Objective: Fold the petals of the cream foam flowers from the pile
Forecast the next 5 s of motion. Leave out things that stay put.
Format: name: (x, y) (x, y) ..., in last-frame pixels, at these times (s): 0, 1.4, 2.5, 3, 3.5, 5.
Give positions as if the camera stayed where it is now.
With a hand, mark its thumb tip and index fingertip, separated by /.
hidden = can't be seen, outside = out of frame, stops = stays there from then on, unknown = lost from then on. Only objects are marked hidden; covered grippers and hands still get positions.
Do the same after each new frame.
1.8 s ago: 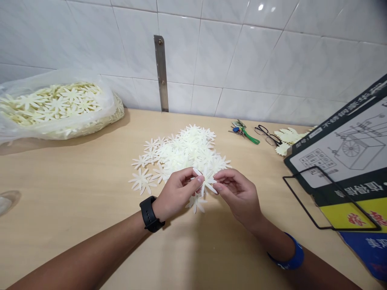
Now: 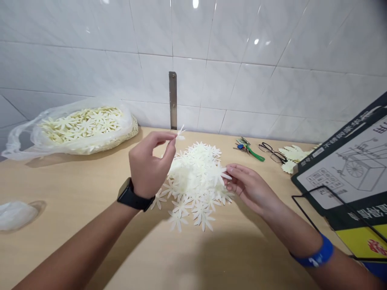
layered cream foam flower: hidden hidden hidden (82, 114) (229, 120) (230, 117)
left hand: (179, 145)/(181, 142) (91, 131)/(88, 126) (97, 135)/(92, 130) (106, 118)/(100, 113) (226, 125)/(224, 136) (225, 85)/(211, 129)
right hand: (224, 166)/(223, 172) (211, 221)/(200, 217) (219, 210)/(210, 206) (221, 208)/(212, 205) (227, 127)/(227, 144) (233, 142)/(228, 152)

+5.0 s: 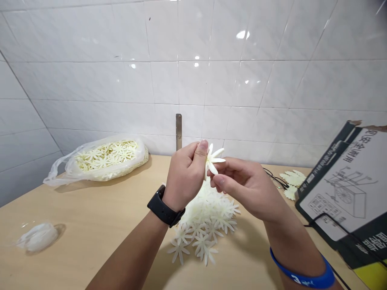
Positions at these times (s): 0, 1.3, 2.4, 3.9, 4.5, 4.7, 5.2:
layered cream foam flower: (211, 160) (214, 165) (224, 170) (219, 175) (220, 184) (217, 179) (216, 182)
left hand: (207, 141)/(201, 166) (227, 152)/(213, 180) (226, 156)/(214, 179) (223, 162)/(209, 176) (229, 165)/(214, 183) (224, 163)/(209, 178) (219, 169)/(209, 177)
right hand: (213, 176)/(211, 182) (217, 176)/(211, 188) (211, 183)/(223, 195) (228, 173)/(220, 190) (223, 182)/(224, 207) (216, 176)/(226, 204) (209, 173)/(219, 192)

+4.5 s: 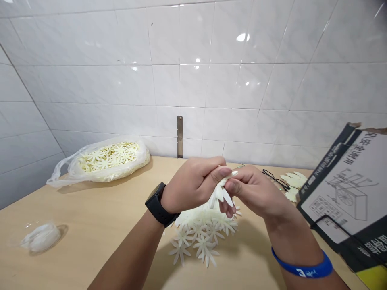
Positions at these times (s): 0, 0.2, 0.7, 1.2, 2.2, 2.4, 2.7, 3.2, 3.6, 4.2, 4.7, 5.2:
layered cream foam flower: (221, 185) (218, 181) (218, 184) (216, 176) (215, 174) (219, 181) (220, 180) (214, 160) (221, 161) (220, 162) (214, 162) (215, 164)
left hand: (231, 167)/(216, 185) (225, 165)/(211, 180) (220, 171)/(211, 179) (222, 159)/(205, 176) (219, 159)/(205, 176) (225, 164)/(214, 182) (222, 166)/(210, 180) (218, 159)/(217, 154) (222, 163)/(217, 170) (221, 165)/(214, 172) (216, 163)/(213, 173) (221, 164)/(214, 175)
right hand: (224, 184)/(226, 209) (218, 177)/(227, 206) (211, 175)/(220, 193) (225, 174)/(226, 194) (218, 172)/(224, 197) (219, 178)/(224, 201) (229, 167)/(225, 191) (226, 162)/(220, 177) (227, 169)/(223, 189) (223, 172)/(229, 191) (228, 169)/(225, 184) (222, 167)/(225, 186)

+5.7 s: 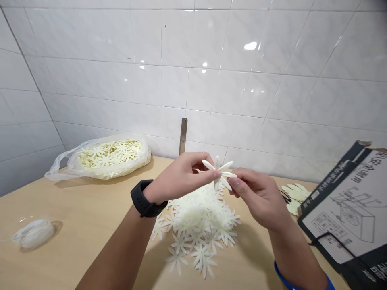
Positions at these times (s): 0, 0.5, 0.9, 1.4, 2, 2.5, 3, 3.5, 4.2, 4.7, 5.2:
layered cream foam flower: (219, 172) (228, 176) (223, 168) (227, 169) (226, 169) (221, 169) (226, 171) (229, 179) (220, 171) (211, 226) (212, 228)
left hand: (224, 178)/(212, 181) (239, 174)/(225, 182) (232, 169)/(219, 176) (235, 175)/(226, 180) (232, 172)/(226, 179) (227, 172)/(217, 179) (231, 170)/(222, 179) (239, 180)/(225, 187) (220, 176)/(218, 179) (215, 224)/(208, 230) (216, 224)/(206, 233)
right hand: (231, 177)/(230, 192) (234, 175)/(234, 193) (237, 173)/(241, 193) (242, 170)/(239, 191) (233, 178)/(238, 197) (232, 174)/(238, 195) (236, 175)/(245, 199) (240, 173)/(247, 195) (234, 173)/(238, 186) (211, 225)/(215, 232) (210, 225)/(217, 234)

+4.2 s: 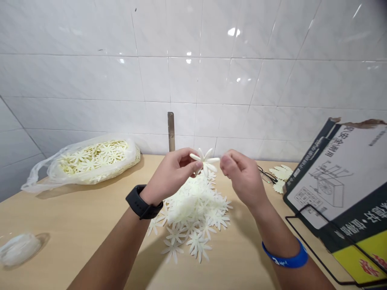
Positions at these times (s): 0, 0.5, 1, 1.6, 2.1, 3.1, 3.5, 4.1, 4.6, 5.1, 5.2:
layered cream foam flower: (204, 160) (203, 214) (204, 215) (204, 213) (201, 210) (204, 216) (205, 217) (205, 217) (204, 216) (199, 206) (199, 205)
left hand: (205, 165)/(203, 168) (206, 211)/(200, 218) (207, 212)/(199, 221) (204, 210)/(200, 215) (197, 212)/(200, 211) (202, 218)/(207, 213) (203, 219)/(208, 214) (204, 218)/(209, 216) (204, 218)/(207, 216) (186, 194)/(185, 199) (183, 192)/(181, 195)
right hand: (217, 160)/(223, 173) (203, 213)/(207, 219) (202, 213)/(210, 220) (206, 209)/(210, 216) (207, 212)/(210, 216) (206, 215)/(204, 226) (207, 216)/(205, 229) (207, 216)/(207, 231) (207, 217)/(204, 230) (206, 216)/(204, 225) (206, 215)/(204, 225)

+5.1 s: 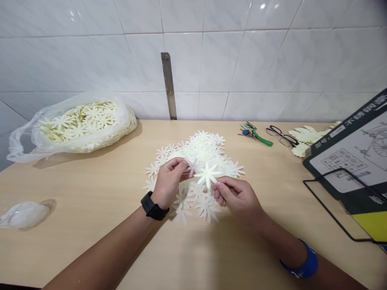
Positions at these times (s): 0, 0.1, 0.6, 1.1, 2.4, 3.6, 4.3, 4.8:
layered cream foam flower: (208, 174) (208, 173) (211, 169) (213, 165) (212, 184) (214, 186) stops
thin cream foam flower: (192, 167) (187, 166) (187, 161) hidden hidden hidden hidden hidden
left hand: (191, 162)/(190, 167) (188, 160)/(186, 163) (188, 160)/(184, 168) (178, 157)/(179, 154) (210, 181)/(215, 183) (210, 190)/(220, 184) (210, 188)/(219, 186) (211, 192)/(219, 188)
right hand: (216, 184)/(214, 193) (216, 183)/(214, 193) (219, 179)/(216, 189) (219, 176)/(216, 187) (215, 186)/(214, 197) stops

